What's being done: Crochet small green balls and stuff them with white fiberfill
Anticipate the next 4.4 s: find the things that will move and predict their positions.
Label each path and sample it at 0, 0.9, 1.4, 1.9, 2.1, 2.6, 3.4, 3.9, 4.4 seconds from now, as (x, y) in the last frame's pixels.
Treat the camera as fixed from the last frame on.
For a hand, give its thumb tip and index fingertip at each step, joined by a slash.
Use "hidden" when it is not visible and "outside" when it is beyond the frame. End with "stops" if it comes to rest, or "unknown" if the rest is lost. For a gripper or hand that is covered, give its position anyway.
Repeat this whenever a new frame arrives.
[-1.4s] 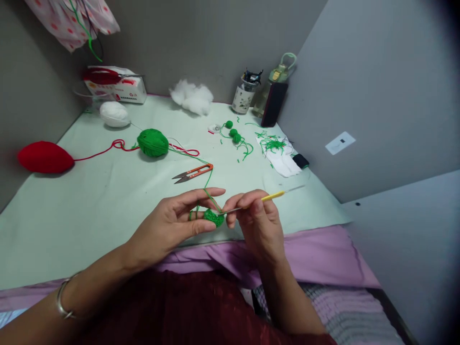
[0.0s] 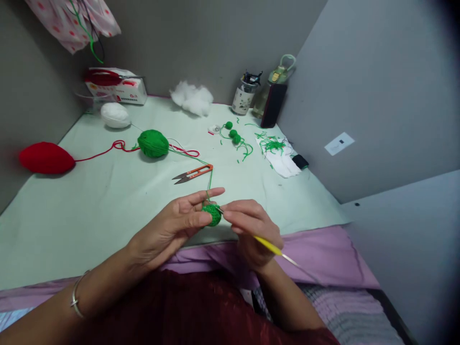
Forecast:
yellow-handled crochet hook: (266, 244) (251, 244) (270, 206) (259, 226) (259, 208) (263, 200) (244, 266) (244, 266) (271, 209)
left hand: (218, 215)/(224, 190) (220, 214)/(224, 191) (212, 214)/(219, 195) (222, 226)/(224, 193) (223, 230)/(224, 195) (221, 229)/(228, 200) (215, 214)/(218, 186) (217, 214)/(224, 190) (214, 218)/(218, 187)
right hand: (236, 226)/(227, 216) (224, 219)/(215, 212) (252, 204)/(243, 204) (230, 217)/(217, 213) (239, 209)/(225, 209) (245, 206)/(232, 208) (218, 232)/(206, 224) (222, 228)/(207, 228) (248, 208)/(240, 207)

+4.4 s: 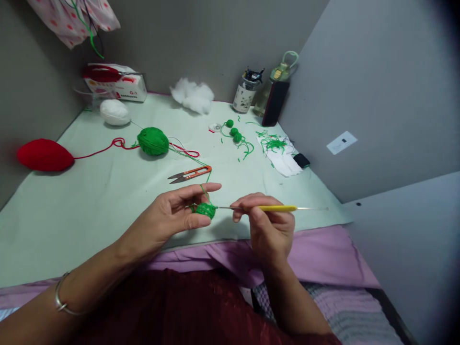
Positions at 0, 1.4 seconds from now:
yellow-handled crochet hook: (273, 208) (264, 151)
small green crochet piece in progress: (206, 211) (214, 171)
left hand: (215, 217)/(219, 185) (219, 154)/(223, 158)
right hand: (250, 207)/(241, 205) (233, 155)/(223, 148)

